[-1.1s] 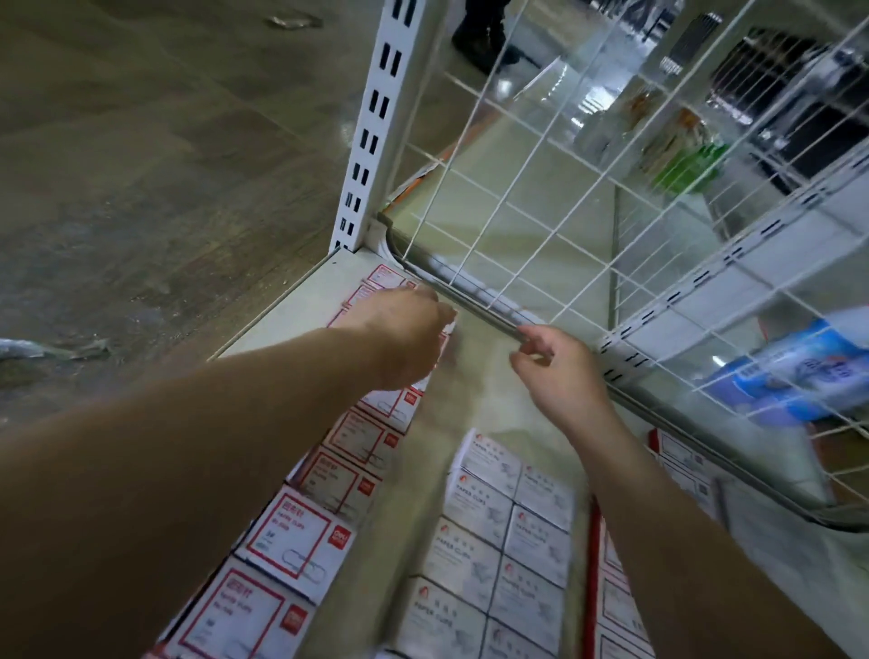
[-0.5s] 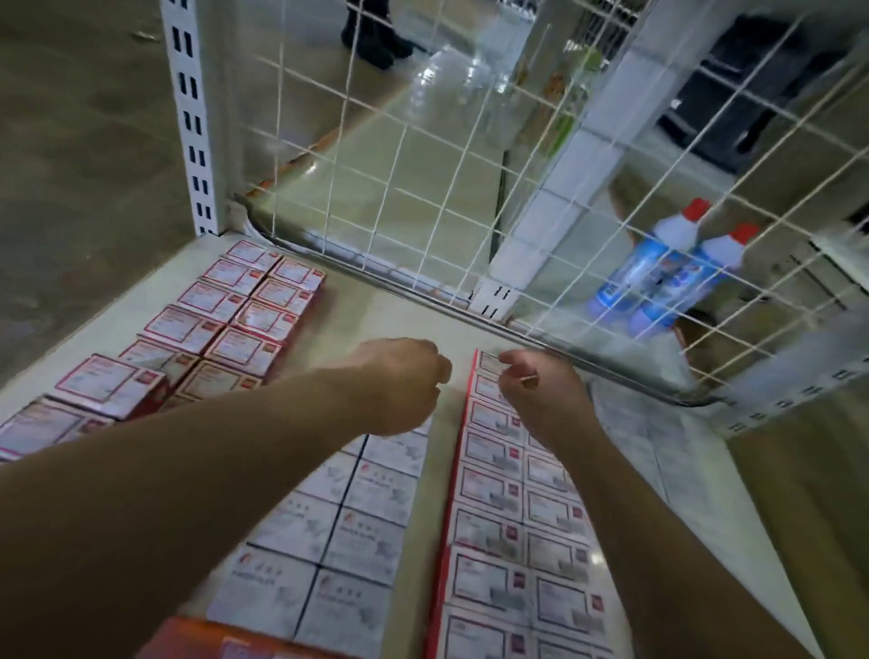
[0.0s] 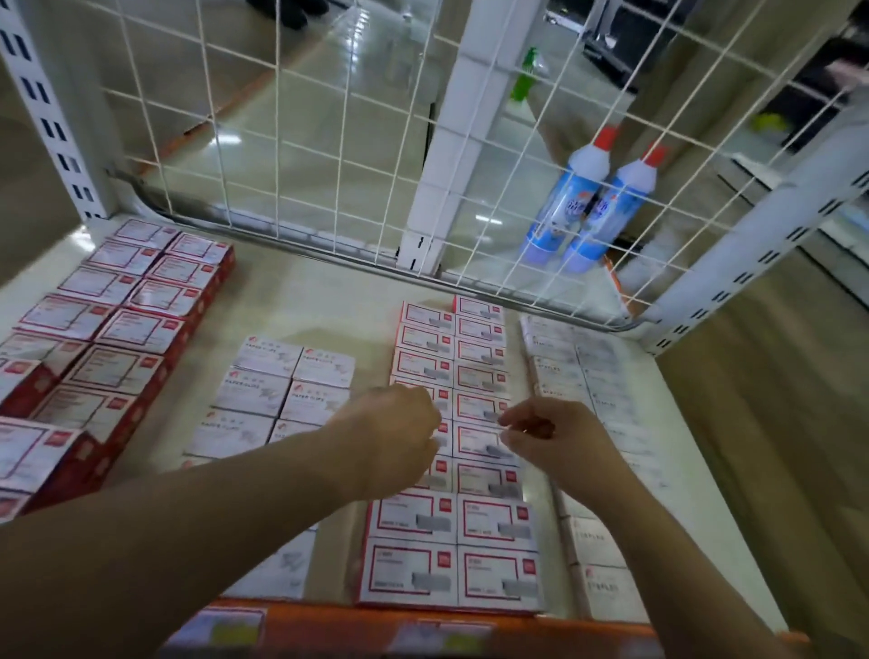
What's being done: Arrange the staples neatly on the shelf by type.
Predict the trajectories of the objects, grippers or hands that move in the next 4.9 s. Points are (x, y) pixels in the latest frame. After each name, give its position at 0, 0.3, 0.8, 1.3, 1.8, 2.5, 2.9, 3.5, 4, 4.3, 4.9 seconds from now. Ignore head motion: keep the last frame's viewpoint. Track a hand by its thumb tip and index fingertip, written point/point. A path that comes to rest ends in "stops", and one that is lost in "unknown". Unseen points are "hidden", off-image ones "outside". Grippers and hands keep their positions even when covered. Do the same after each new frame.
small red and white staple box: (496, 522) (496, 522) (495, 522) (499, 500) (504, 451) (448, 295) (424, 288) (427, 295) stops
left hand: (448, 424)/(442, 414) (462, 453)/(461, 434) (475, 477)/(479, 457) (462, 452)/(466, 430) (452, 390)/(452, 366) (413, 341)/(424, 317) (414, 337)/(423, 317) (405, 314)/(410, 296) (414, 311)/(415, 298) (412, 311)/(412, 293) (421, 312)/(415, 287)
right hand: (498, 431)/(491, 423) (502, 470)/(507, 459) (486, 519)/(489, 480) (492, 502)/(502, 470) (495, 457)/(495, 415) (447, 297)/(448, 286) (424, 287)/(427, 271) (466, 293)/(456, 276) (464, 301)/(452, 286) stops

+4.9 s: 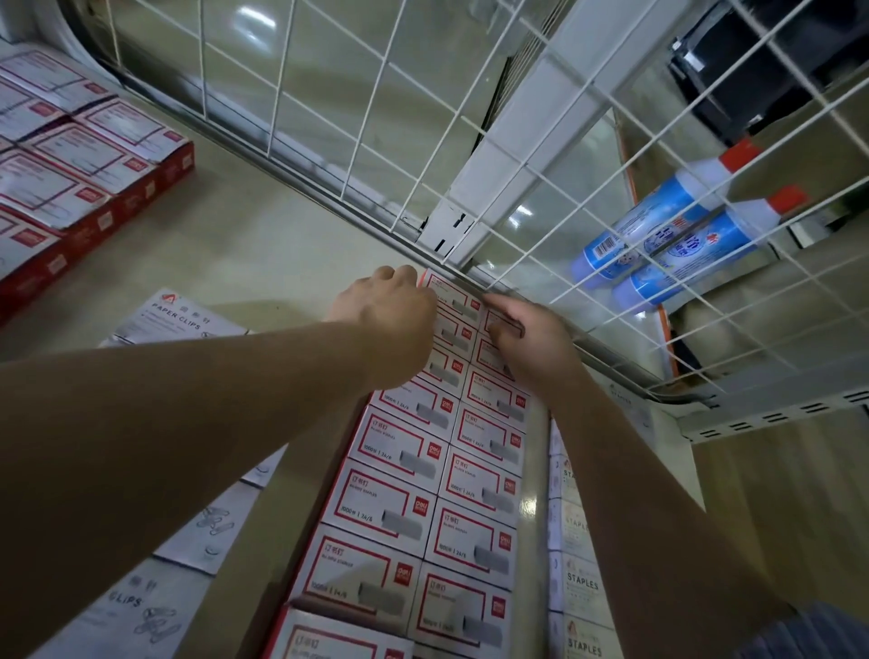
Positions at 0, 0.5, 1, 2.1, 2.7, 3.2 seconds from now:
left hand: (433, 315)/(435, 278) (434, 317)/(439, 274) (429, 318)/(430, 284) (407, 304)/(419, 276) (228, 320)/(265, 320) (227, 336)/(256, 339)
right hand: (491, 317)/(485, 289) (488, 318)/(478, 290) (490, 319)/(478, 290) (493, 317)/(492, 279) (321, 344)/(310, 326) (295, 362)/(286, 342)

